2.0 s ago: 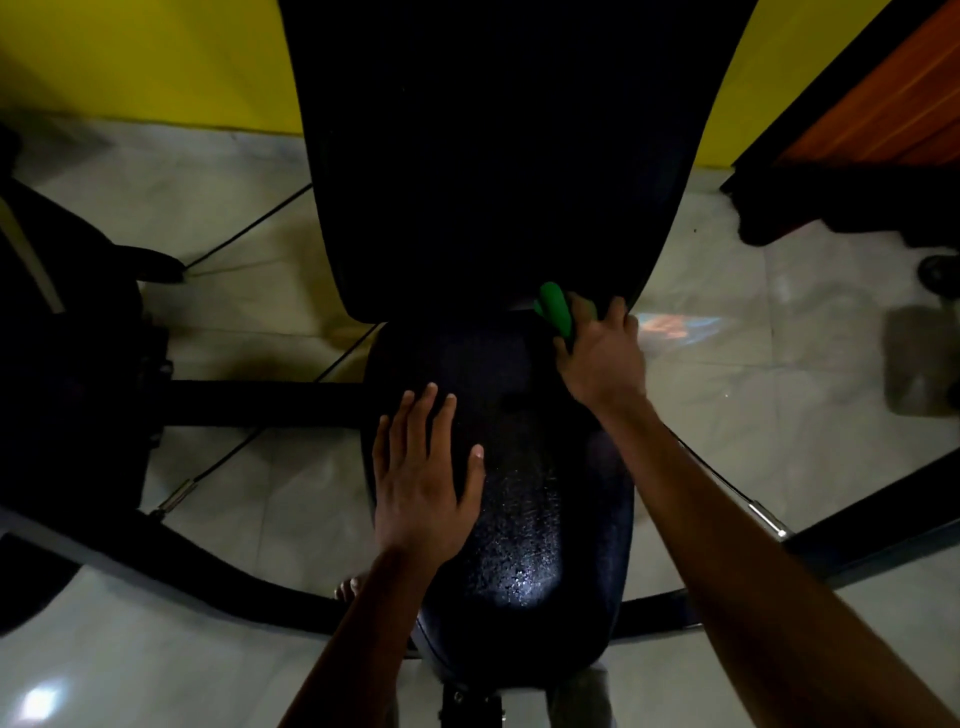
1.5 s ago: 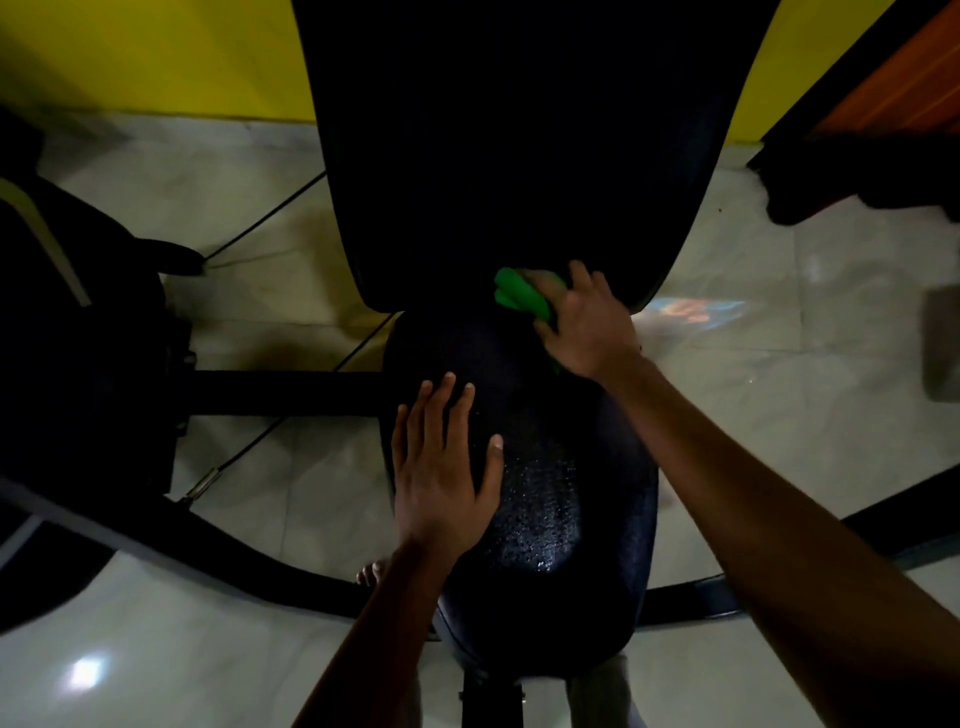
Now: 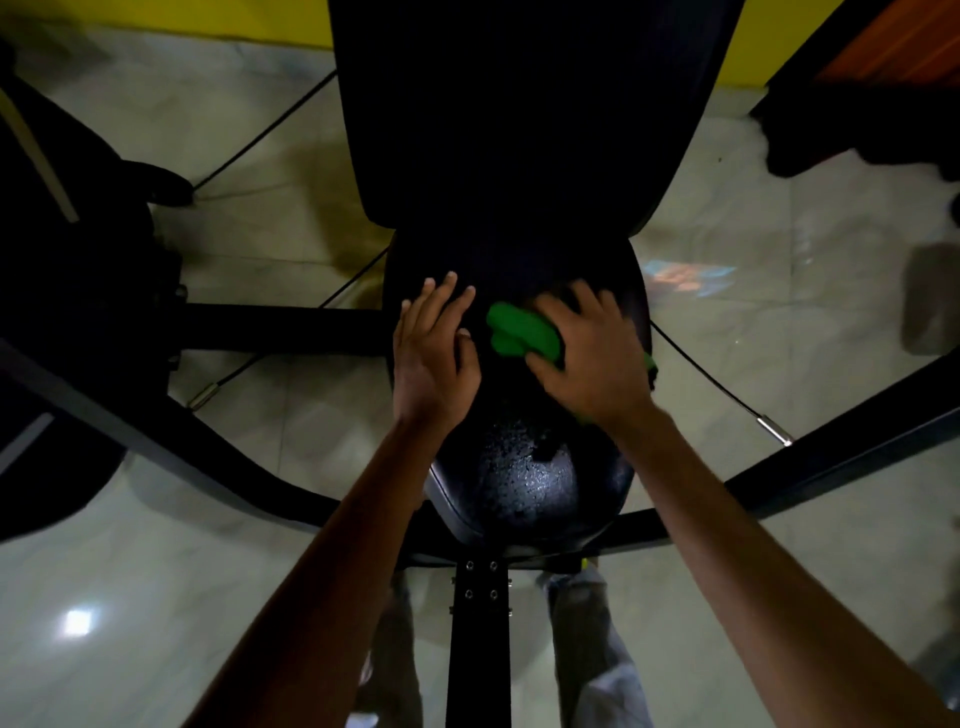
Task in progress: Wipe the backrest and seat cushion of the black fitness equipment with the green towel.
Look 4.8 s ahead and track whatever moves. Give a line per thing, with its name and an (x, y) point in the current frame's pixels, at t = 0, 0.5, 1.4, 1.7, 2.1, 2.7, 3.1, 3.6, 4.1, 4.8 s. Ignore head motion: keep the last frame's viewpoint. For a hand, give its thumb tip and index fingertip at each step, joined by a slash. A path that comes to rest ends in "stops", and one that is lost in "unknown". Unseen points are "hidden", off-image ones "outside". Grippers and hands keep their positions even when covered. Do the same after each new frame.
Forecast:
green towel: (534, 335) (521, 393) (491, 505) (447, 437) (429, 421) (418, 346) (409, 278) (396, 252) (462, 189) (662, 248)
left hand: (460, 332)/(466, 289) (463, 331)/(465, 294) (457, 336)/(462, 292) (440, 332)/(438, 281) (430, 330)/(427, 275) (384, 315)/(378, 274) (387, 352)/(381, 328) (387, 352)/(374, 320) (400, 337)/(394, 300) (591, 304)/(569, 264)
right hand: (524, 346)/(534, 296) (512, 413)/(512, 360) (486, 548)/(456, 477) (444, 453)/(428, 411) (422, 431)/(415, 395) (415, 364)/(411, 326) (398, 295)/(403, 255) (391, 264)/(393, 218) (455, 208)/(466, 164) (647, 269)/(651, 244)

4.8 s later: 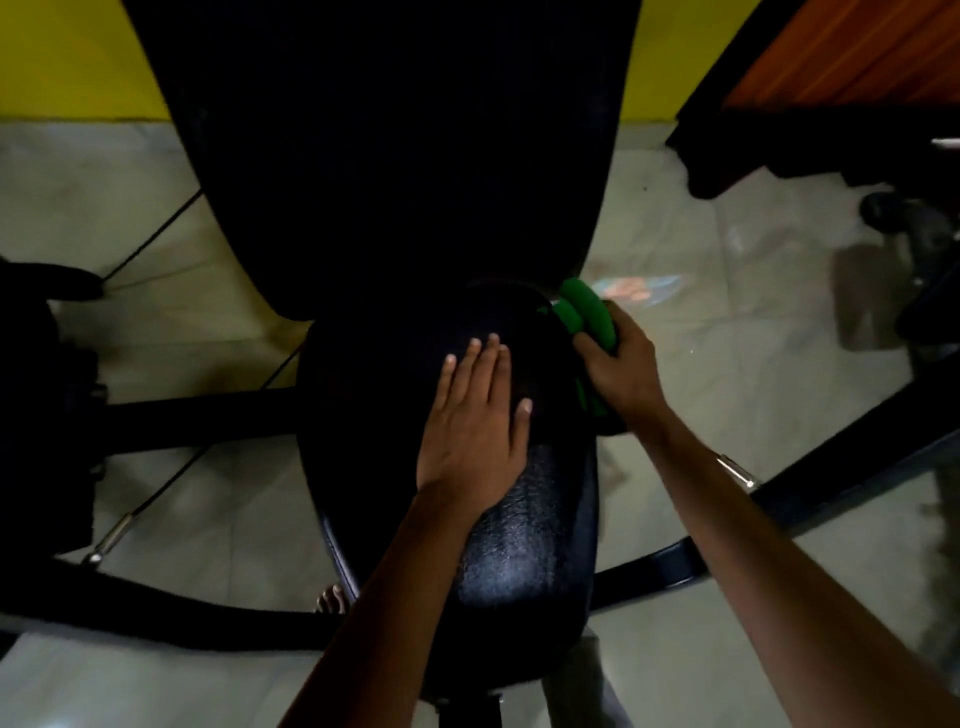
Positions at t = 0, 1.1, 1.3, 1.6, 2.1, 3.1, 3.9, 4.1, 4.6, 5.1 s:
green towel: (588, 323) (616, 368) (617, 378) (622, 414) (618, 456) (634, 561) (619, 582) (582, 499) (508, 350) (432, 315)
left hand: (522, 398)/(495, 351) (522, 398)/(504, 346) (524, 398)/(505, 344) (526, 401)/(506, 345) (527, 441)/(514, 380) (524, 467)/(520, 396) (496, 487)/(494, 422) (472, 490)/(457, 429) (466, 487)/(450, 426) (423, 485)/(415, 424)
right hand: (576, 348)/(578, 318) (599, 368)/(593, 336) (599, 371)/(602, 339) (607, 422)/(611, 391) (610, 452)/(611, 430) (619, 552)/(618, 531) (614, 589)/(626, 552) (568, 503)/(585, 449) (505, 373)/(512, 322) (427, 340)/(447, 296)

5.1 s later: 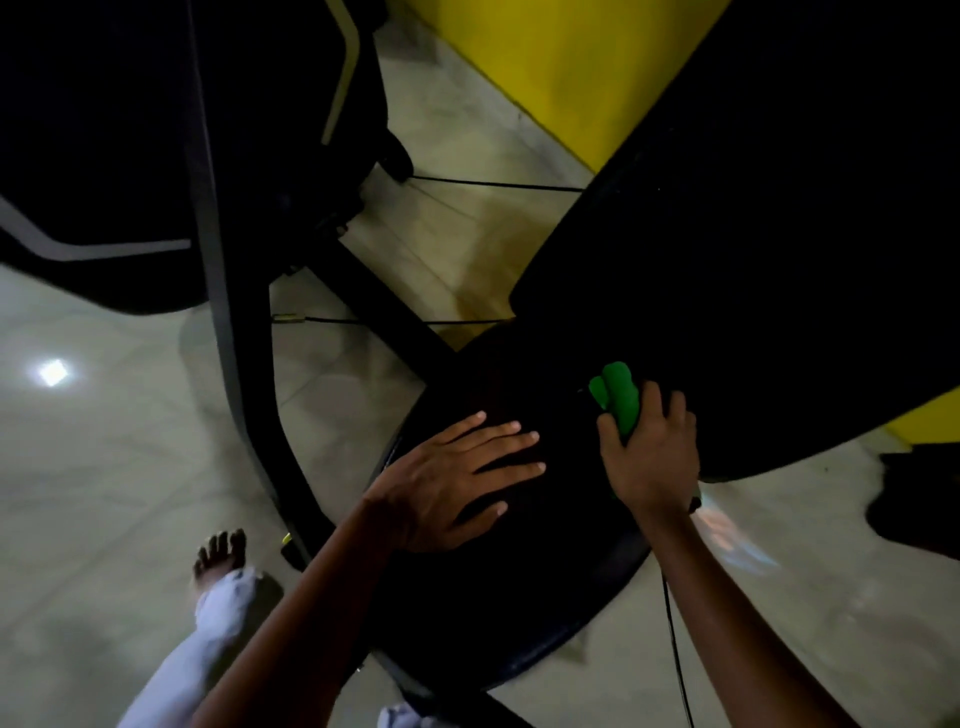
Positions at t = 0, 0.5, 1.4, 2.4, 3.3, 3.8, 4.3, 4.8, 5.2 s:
green towel: (618, 401) (620, 402) (521, 312) (431, 378) (386, 453) (396, 579) (398, 622) (378, 633) (340, 636)
left hand: (505, 496)/(540, 454) (504, 496)/(537, 456) (501, 524)/(504, 475) (477, 557)/(468, 500) (405, 622)/(413, 580) (355, 447)/(368, 410) (422, 449)/(452, 399) (421, 453)/(456, 397) (410, 452)/(459, 394)
right hand: (602, 413)/(637, 399) (598, 419)/(646, 393) (516, 323)/(533, 288) (417, 392)/(423, 368) (368, 472)/(359, 444) (398, 621)/(371, 553) (379, 645)/(372, 574) (365, 679)/(355, 595) (323, 705)/(325, 644)

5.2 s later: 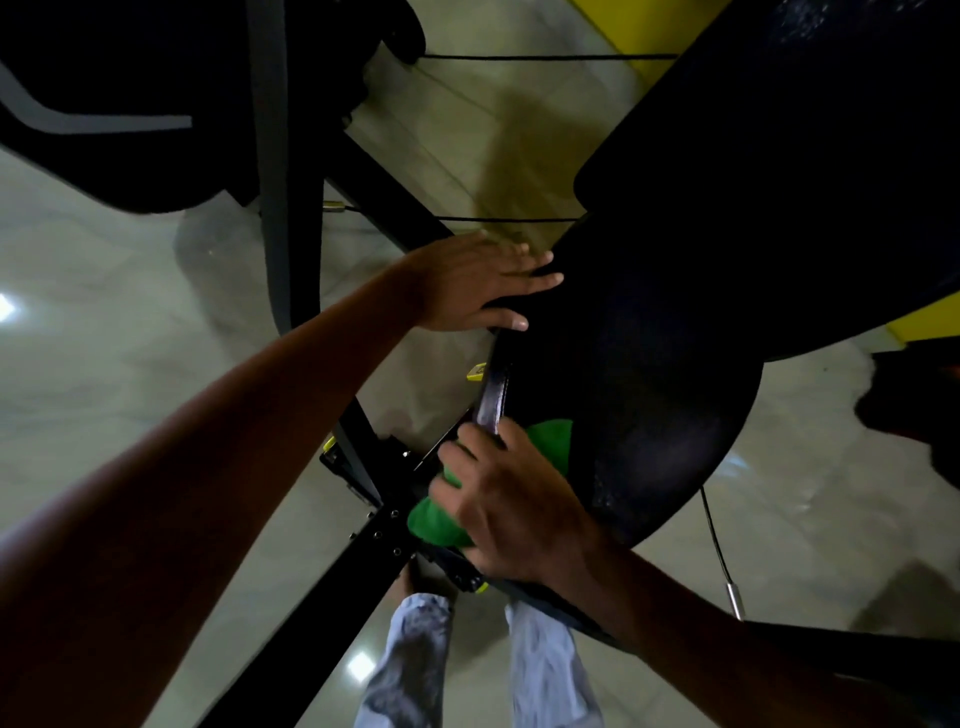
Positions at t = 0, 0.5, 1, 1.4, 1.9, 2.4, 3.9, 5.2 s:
green towel: (468, 492) (512, 514) (572, 558) (647, 420) outside hidden hidden hidden
left hand: (522, 320)/(557, 266) (526, 324)/(558, 269) (553, 357)/(587, 311) (558, 352)/(592, 303) outside unknown
right hand: (461, 550)/(456, 499) (535, 580)/(496, 535) (599, 645)/(559, 597) (633, 412)/(621, 371) outside unknown

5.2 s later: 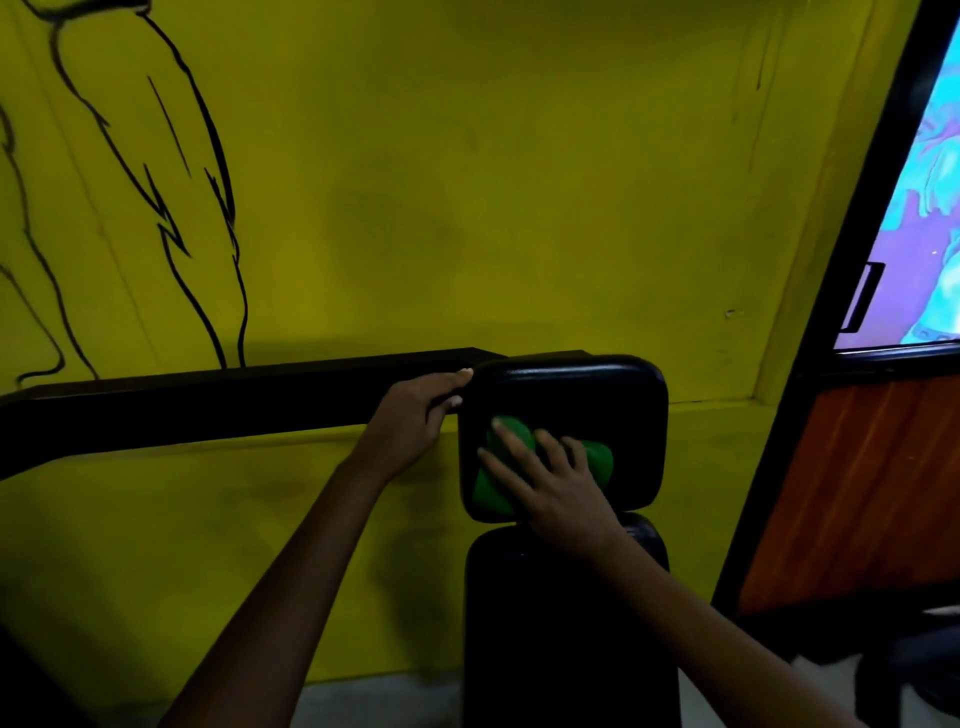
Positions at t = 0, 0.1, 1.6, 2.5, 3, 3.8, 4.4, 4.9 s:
green towel: (525, 462) (538, 489) (628, 406) (642, 486) (623, 519) (567, 335) (509, 348) (632, 341)
left hand: (456, 398)/(468, 366) (467, 406)/(469, 364) (501, 420)/(486, 369) (501, 420)/(487, 370) (503, 417)/(491, 362) (503, 417)/(472, 360) (501, 418)/(465, 367) (561, 407)/(542, 356)
right hand: (508, 496)/(483, 448) (517, 517)/(490, 472) (612, 423)/(595, 377) (635, 491)/(628, 439) (600, 537)/(594, 484) (564, 355)/(571, 300) (499, 358)/(498, 329) (635, 357)/(640, 332)

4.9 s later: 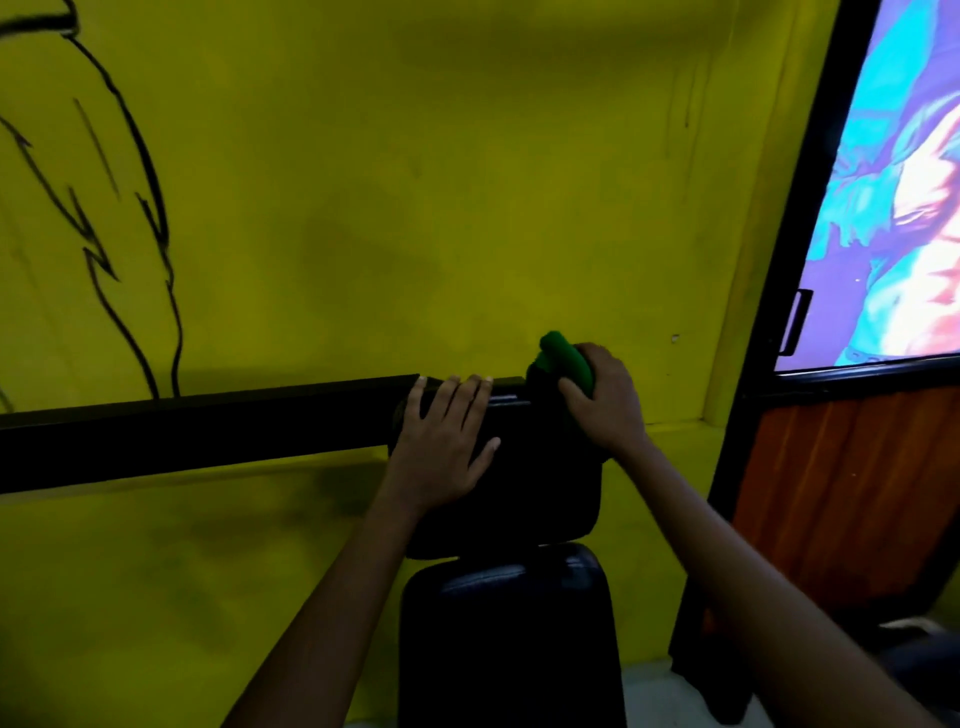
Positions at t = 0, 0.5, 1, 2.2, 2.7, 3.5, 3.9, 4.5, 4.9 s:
green towel: (564, 368) (591, 375) (617, 493) (498, 536) (503, 542) (403, 527) (419, 409) (452, 600) (577, 594)
left hand: (493, 436)/(475, 384) (492, 434)/(476, 379) (493, 433)/(476, 379) (451, 648)/(396, 589) (450, 648)/(395, 598) (450, 651)/(400, 579) stops
right hand: (566, 384)/(573, 359) (587, 370)/(592, 354) (616, 477)/(615, 460) (484, 567)/(459, 549) (484, 573)/(455, 555) (388, 566)/(383, 549) (423, 440)/(410, 385) (438, 654)/(423, 586) (562, 620)/(557, 557)

